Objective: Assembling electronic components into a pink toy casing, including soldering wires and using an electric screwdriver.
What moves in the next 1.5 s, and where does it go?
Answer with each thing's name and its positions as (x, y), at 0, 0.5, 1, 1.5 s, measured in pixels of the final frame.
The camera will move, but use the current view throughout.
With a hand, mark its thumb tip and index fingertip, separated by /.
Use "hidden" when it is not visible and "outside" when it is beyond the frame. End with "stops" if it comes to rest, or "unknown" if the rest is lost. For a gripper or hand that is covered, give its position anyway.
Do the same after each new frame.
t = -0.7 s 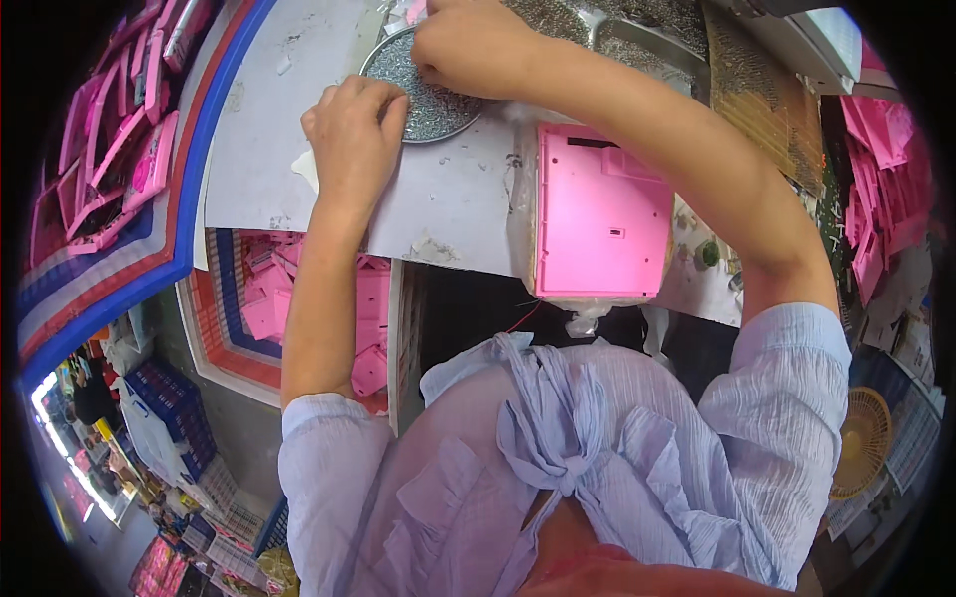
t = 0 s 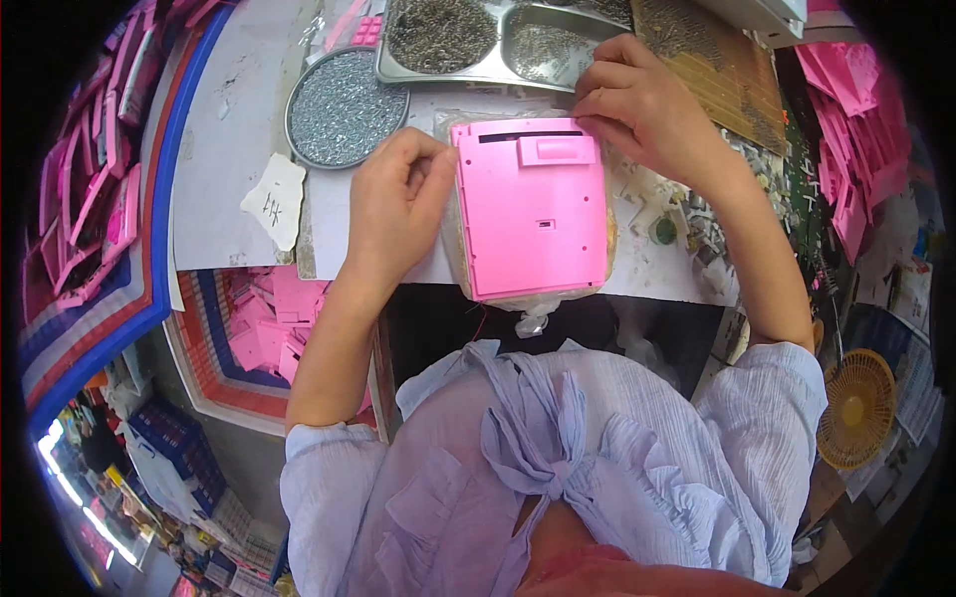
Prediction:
left hand: (452, 159)/(442, 165) (472, 158)/(459, 163) (456, 160)/(444, 169) (469, 161)/(454, 155)
right hand: (590, 122)/(584, 109) (443, 84)/(456, 78) (360, 85)/(366, 79) (583, 120)/(572, 107)

